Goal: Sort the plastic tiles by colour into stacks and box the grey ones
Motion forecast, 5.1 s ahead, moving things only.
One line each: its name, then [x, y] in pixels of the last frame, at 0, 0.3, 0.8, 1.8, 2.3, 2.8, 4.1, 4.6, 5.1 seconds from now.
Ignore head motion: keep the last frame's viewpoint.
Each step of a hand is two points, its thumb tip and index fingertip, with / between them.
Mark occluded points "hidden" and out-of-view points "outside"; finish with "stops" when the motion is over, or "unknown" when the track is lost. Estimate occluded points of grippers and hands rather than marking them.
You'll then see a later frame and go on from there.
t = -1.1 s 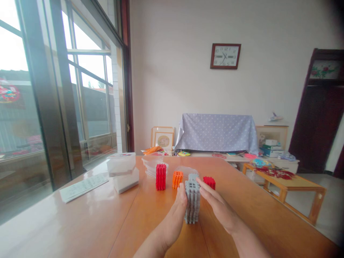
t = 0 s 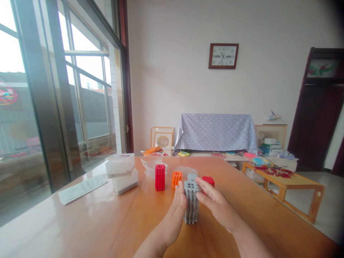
right hand: [199, 193]/[196, 178] [199, 191]/[195, 179] [199, 190]/[196, 178] [200, 192]/[196, 181] [210, 182]/[203, 175] [212, 180]/[198, 175] [207, 181]/[198, 175] [204, 182]/[197, 177] unknown

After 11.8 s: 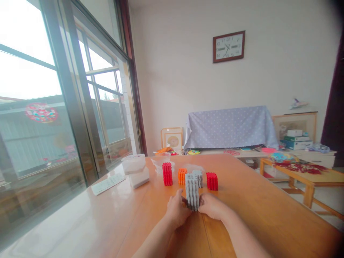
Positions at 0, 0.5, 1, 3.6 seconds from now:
clear plastic bag: [161, 164] [161, 164] [161, 164] [158, 148]

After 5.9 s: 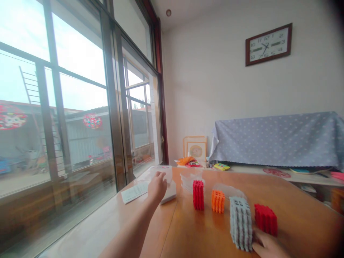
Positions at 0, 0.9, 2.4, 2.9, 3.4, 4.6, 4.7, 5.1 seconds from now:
clear box with hinged lid: [161, 176] [194, 229] [197, 237] [196, 246] [201, 238] [206, 234] stops
left hand: [164, 180]/[166, 174] [201, 235]/[205, 240] [189, 200]/[188, 206] [186, 205]/[184, 211] [193, 202]/[190, 206] [192, 200]/[193, 204] unknown

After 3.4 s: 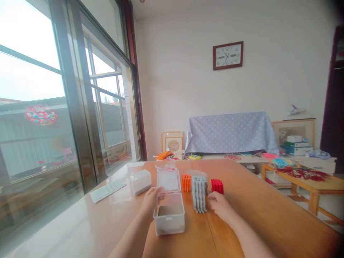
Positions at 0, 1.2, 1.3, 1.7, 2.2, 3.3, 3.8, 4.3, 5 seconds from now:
grey lattice tile: hidden hidden hidden [195, 178] [195, 178] [166, 202] [164, 208] [162, 208] [161, 208]
right hand: [209, 201]/[208, 200] [206, 177]/[205, 172] [205, 176]/[204, 171] [200, 181]/[196, 171] [199, 183]/[193, 175] [170, 210]/[167, 203] [168, 202]/[167, 207] [164, 203]/[163, 208] [162, 201]/[160, 206]

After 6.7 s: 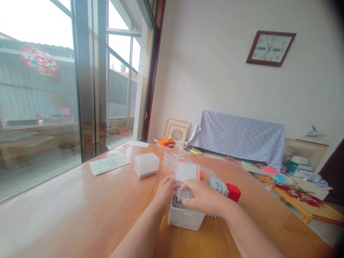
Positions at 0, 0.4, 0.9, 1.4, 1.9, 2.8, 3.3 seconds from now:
grey lattice tile: [185, 194] [178, 200] stops
grey lattice tile: hidden hidden hidden [218, 183] [218, 183] [193, 197] [189, 203]
right hand: [188, 203]/[182, 193] [182, 205]/[177, 196] [179, 199]/[176, 205] [187, 187]/[183, 191] [222, 185]/[216, 173] [200, 204]/[190, 194] [198, 200]/[191, 196]

